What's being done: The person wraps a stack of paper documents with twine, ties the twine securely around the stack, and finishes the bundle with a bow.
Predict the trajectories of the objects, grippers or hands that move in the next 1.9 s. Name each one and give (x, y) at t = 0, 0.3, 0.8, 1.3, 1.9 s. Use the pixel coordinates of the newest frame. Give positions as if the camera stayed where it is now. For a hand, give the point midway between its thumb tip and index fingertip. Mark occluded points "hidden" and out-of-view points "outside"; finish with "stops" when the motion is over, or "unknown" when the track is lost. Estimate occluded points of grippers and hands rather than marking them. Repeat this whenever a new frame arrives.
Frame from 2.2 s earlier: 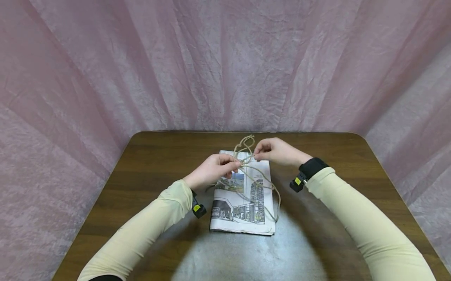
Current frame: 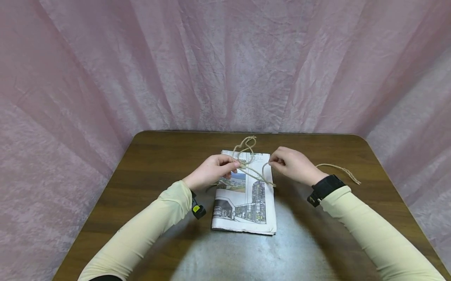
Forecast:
right hand: (268, 163) (287, 130) (310, 165) (269, 170) unknown

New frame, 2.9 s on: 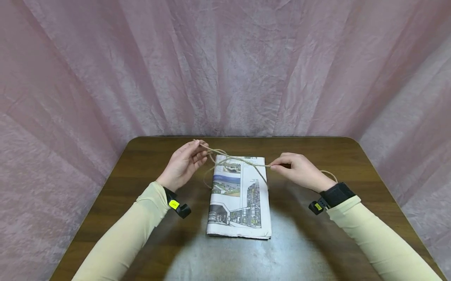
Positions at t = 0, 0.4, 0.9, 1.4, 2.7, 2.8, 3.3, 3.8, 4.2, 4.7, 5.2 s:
tan twine: hidden (242, 164) (241, 177) (241, 185) stops

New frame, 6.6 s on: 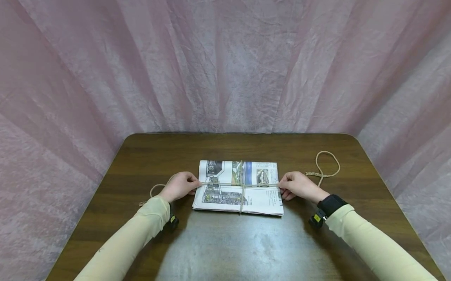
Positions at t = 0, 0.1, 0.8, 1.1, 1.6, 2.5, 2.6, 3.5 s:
right hand: (276, 186) (276, 187) (274, 179) stops

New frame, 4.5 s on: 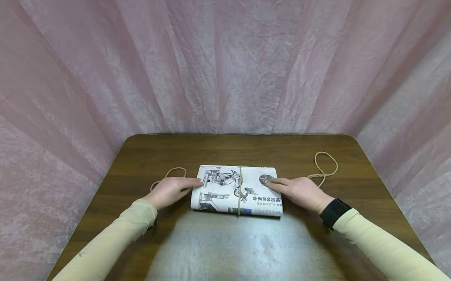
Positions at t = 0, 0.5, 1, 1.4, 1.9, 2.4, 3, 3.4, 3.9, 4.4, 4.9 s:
tan twine: (240, 190) (239, 189) (239, 190) (239, 190) (239, 190) (239, 190) (239, 190) (239, 190) (239, 188) (239, 183) (218, 167)
left hand: (196, 186) (199, 191) (204, 193) (180, 185) (136, 168) (137, 176) (149, 180) (140, 187) (133, 182) (144, 161) (178, 147)
right hand: (273, 186) (270, 189) (268, 191) (287, 183) (327, 165) (327, 173) (318, 177) (294, 198) (235, 202) (232, 188) (222, 167)

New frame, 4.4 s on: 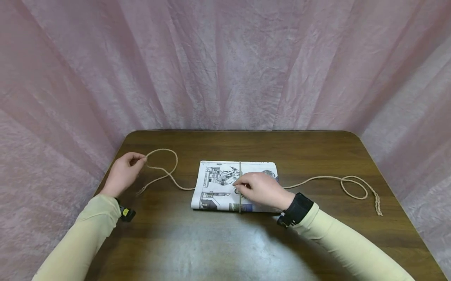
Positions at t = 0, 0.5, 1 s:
tan twine: (240, 180) (219, 164) hidden
left hand: (145, 158) (178, 144) unknown
right hand: (233, 185) (223, 163) unknown

